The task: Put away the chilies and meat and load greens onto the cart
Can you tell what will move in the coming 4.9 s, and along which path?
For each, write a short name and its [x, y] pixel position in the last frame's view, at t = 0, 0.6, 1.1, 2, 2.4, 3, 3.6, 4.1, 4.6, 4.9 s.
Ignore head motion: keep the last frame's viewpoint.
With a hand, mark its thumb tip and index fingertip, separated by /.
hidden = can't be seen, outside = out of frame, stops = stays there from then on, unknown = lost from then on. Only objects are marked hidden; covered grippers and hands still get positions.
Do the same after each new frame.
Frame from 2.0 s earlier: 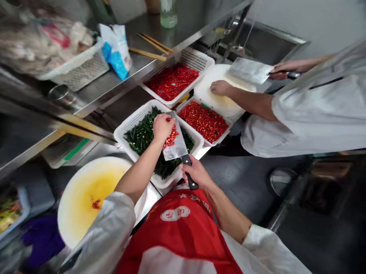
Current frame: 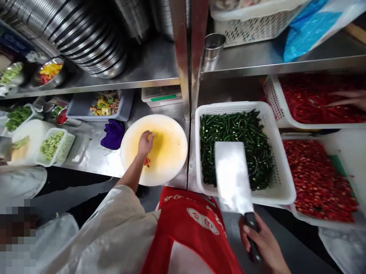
black-handled cleaver: [236, 186] [187, 165] [183, 165] [210, 166] [361, 207] [327, 258] outside outside outside outside
small pinch of chili bits: [147, 161] [138, 165] [127, 164] hidden hidden hidden hidden hidden hidden hidden
left hand: [154, 135]/[154, 134] [150, 150]/[151, 145] [147, 157]/[153, 157] [211, 150]/[211, 144] [336, 163]/[333, 166] [320, 172]/[307, 150] [325, 171]/[313, 148] [316, 183]/[314, 171] [307, 194]/[315, 196] [288, 157]/[291, 155]
right hand: [240, 222]/[241, 225] [181, 188]/[185, 188] [179, 187]/[185, 189] [205, 206]/[206, 201] [341, 244]/[330, 230] outside outside outside outside outside

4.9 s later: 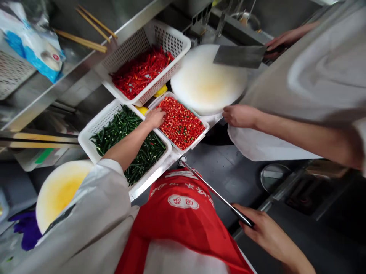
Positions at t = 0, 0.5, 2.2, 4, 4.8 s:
black-handled cleaver: [216, 193] [215, 188] [77, 196] outside [20, 213]
purple cloth: [26, 228] [26, 228] [26, 228] outside outside
left hand: [163, 120]/[166, 117] [181, 125]/[185, 115] unknown
right hand: [239, 218]/[225, 205] [239, 216]/[224, 202] [91, 217]/[95, 198] [9, 224]/[19, 215] [27, 239]/[39, 228]

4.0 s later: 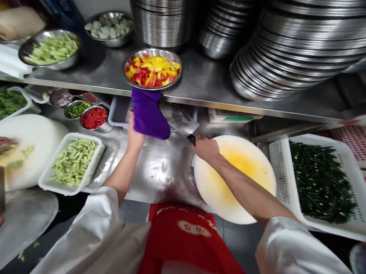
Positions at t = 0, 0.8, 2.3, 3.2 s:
black-handled cleaver: [182, 125] [198, 140] [167, 159] [194, 171]
purple cloth: [149, 114] [140, 106] [165, 157] [131, 167]
left hand: [146, 121]/[142, 113] [131, 107]/[130, 104] [171, 156]/[167, 143] [130, 167]/[130, 163]
right hand: [196, 143]/[198, 141] [210, 172]/[214, 170] [167, 185]/[171, 182] [194, 218]/[193, 195]

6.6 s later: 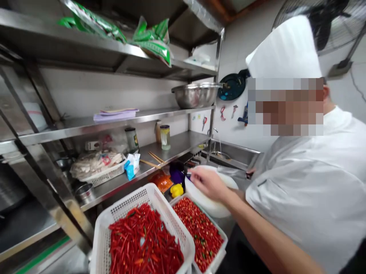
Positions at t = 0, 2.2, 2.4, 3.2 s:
translucent plastic lid: [197, 63] [191, 57] [200, 39] [197, 155]
right hand: [192, 176]/[186, 174] [191, 58]/[194, 57] [201, 47]/[202, 50] [213, 150]/[200, 153]

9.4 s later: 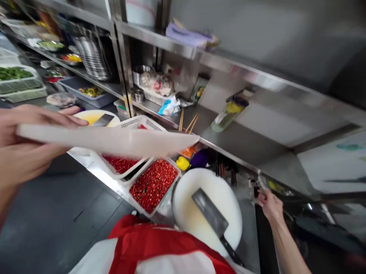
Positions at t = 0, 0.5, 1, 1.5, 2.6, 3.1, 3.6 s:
plastic tub of chopped red chilies: [153, 185] [153, 185] [153, 185] [158, 184] [155, 195] [150, 207] [149, 209]
translucent plastic lid: hidden [166, 186] [163, 187] [160, 184] [155, 193] [151, 205] [150, 207]

